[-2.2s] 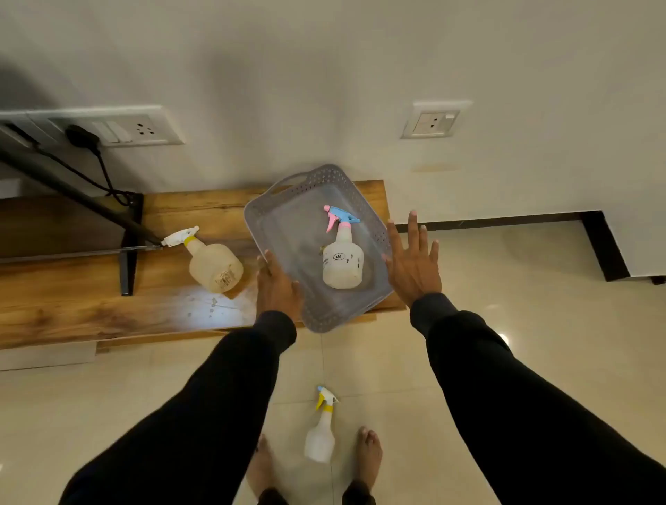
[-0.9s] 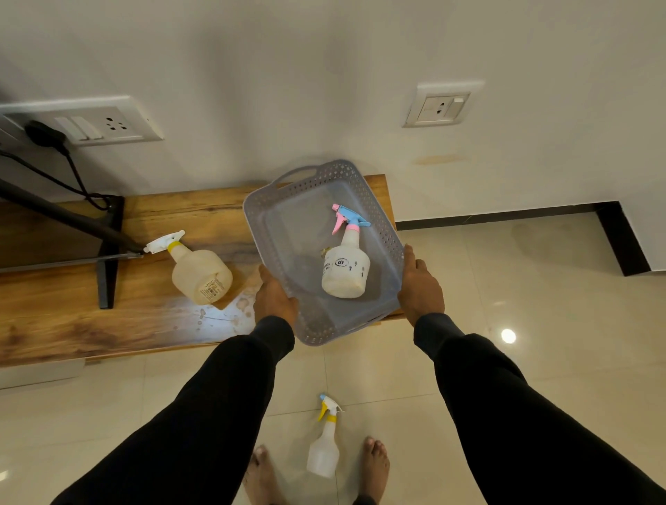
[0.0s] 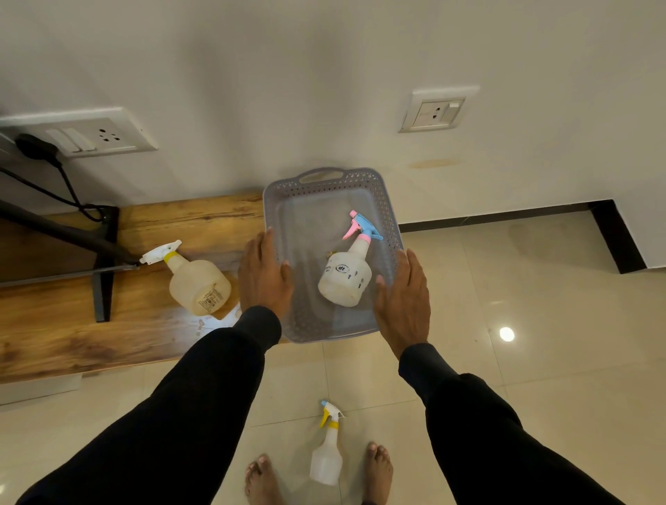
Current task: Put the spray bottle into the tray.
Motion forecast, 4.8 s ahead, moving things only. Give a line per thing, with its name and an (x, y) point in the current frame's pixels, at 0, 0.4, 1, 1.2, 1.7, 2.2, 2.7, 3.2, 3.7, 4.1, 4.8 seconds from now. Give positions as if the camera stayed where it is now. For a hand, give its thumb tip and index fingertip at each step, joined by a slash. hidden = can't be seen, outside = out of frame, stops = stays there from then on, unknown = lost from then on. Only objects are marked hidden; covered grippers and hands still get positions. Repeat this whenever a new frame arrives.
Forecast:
spray bottle with blue and pink head: (347, 269) (346, 269) (353, 265) (351, 246) (344, 126) (367, 185) (370, 174) (349, 207) (357, 191) (356, 206) (353, 203)
left hand: (284, 264)/(268, 232) (343, 223)/(327, 217) (375, 236)/(354, 229) (378, 212)/(365, 206) (390, 44)/(360, 34) (402, 106)/(383, 92) (390, 108)/(368, 97) (372, 148)/(358, 135) (370, 176)/(358, 154) (364, 194)/(353, 177) (323, 205)/(303, 168)
right hand: (380, 277)/(403, 254) (341, 267)/(379, 256) (332, 274)/(363, 261) (326, 271)/(367, 244) (300, 197)/(381, 127) (331, 253)/(378, 173) (329, 219)/(391, 164) (331, 249)/(361, 197) (338, 221)/(369, 176) (350, 229)/(367, 186) (351, 230)/(369, 177)

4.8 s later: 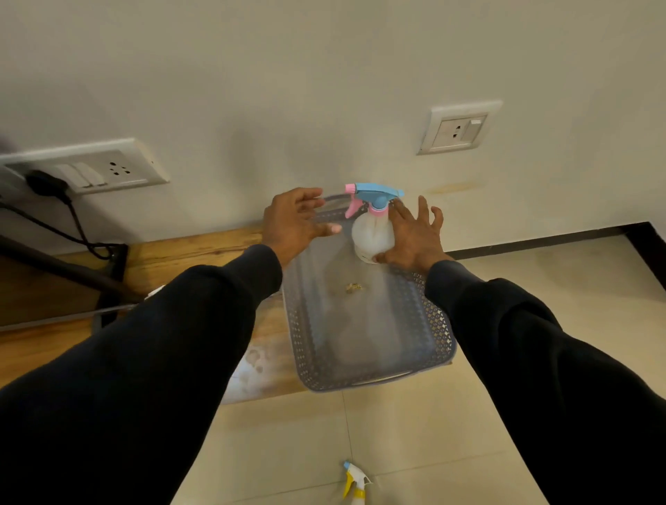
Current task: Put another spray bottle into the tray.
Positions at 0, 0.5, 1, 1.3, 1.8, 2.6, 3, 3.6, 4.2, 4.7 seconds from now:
yellowish spray bottle with white head: (183, 306) (183, 306) (189, 320) (190, 322) (198, 304) (296, 180) (333, 195) (341, 210) (315, 227) (311, 243)
left hand: (342, 230)/(319, 193) (178, 257)/(155, 249) (176, 287)/(180, 300) (177, 286)/(177, 295) (188, 267)/(188, 272) (305, 87)/(293, 97) (345, 93)/(332, 93) (359, 125)/(347, 130) (328, 198)/(315, 178) (316, 229)/(306, 208)
right hand: (372, 258)/(388, 202) (283, 307)/(313, 255) (169, 340)/(212, 287) (171, 347)/(207, 301) (179, 345)/(223, 288) (257, 233)/(352, 179) (298, 262)/(373, 184) (293, 279)/(371, 200) (293, 266)/(344, 218) (297, 268)/(332, 232)

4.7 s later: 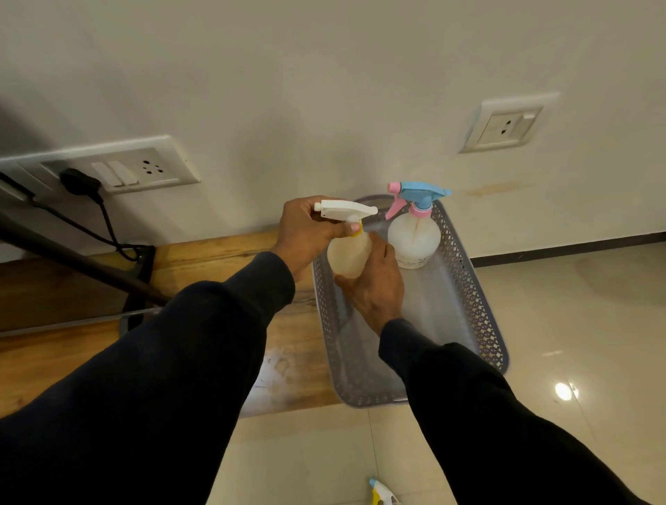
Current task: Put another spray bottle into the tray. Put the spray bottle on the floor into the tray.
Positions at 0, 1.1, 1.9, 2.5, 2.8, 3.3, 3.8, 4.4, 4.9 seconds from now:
spray bottle with yellow trigger and blue nozzle: (382, 494) (382, 494) (382, 494) outside outside outside (449, 433) (382, 310) (362, 316)
left hand: (356, 232)/(344, 209) (283, 347)/(276, 327) (382, 504)/(359, 485) outside (397, 496)/(388, 487) (438, 475)/(414, 441) (470, 363)/(455, 317) (391, 284)/(377, 255) (368, 297)/(359, 272)
right hand: (332, 273)/(367, 236) (380, 372)/(415, 343) outside outside outside outside/(423, 476) (387, 461)/(448, 363) (356, 350)/(395, 286) (348, 347)/(377, 295)

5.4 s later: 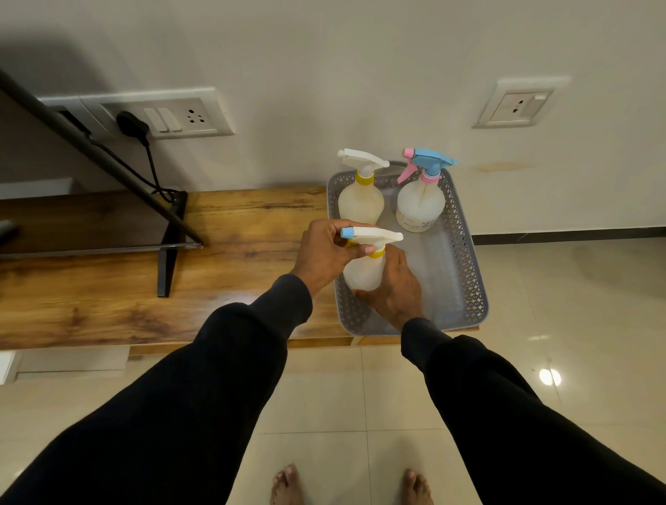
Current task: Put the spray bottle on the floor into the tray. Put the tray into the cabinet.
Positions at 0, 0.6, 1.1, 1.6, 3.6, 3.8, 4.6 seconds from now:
gray plastic tray: (406, 250) (406, 250) (406, 250) (395, 249) (449, 441) (445, 440) (421, 380)
left hand: (371, 249)/(363, 230) (343, 278)/(309, 214) (346, 278)/(300, 240) (346, 298)/(347, 287) unknown
right hand: (351, 286)/(380, 250) (391, 296)/(430, 241) (458, 277)/(491, 238) (471, 290)/(473, 276) outside outside (495, 451)/(492, 430)

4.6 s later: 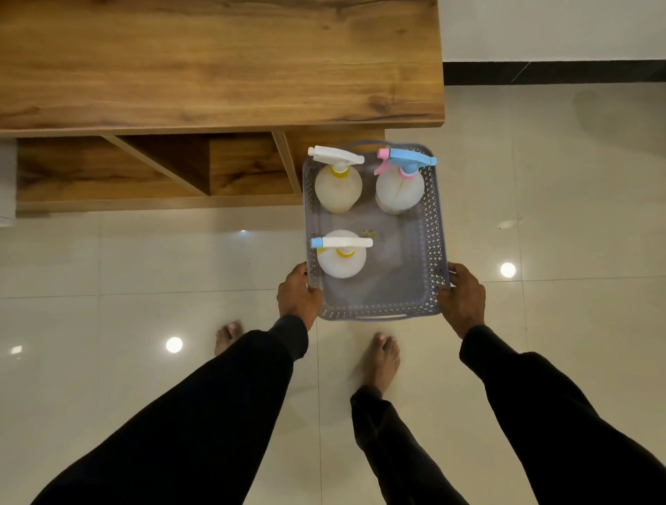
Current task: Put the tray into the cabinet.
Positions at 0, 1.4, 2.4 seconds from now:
gray plastic tray: (375, 231) (361, 168) (357, 164)
left hand: (313, 289)/(316, 270) (307, 193)/(308, 185) (300, 191)/(298, 187)
right hand: (442, 287)/(443, 269) (411, 186)/(416, 179) (398, 167)/(406, 163)

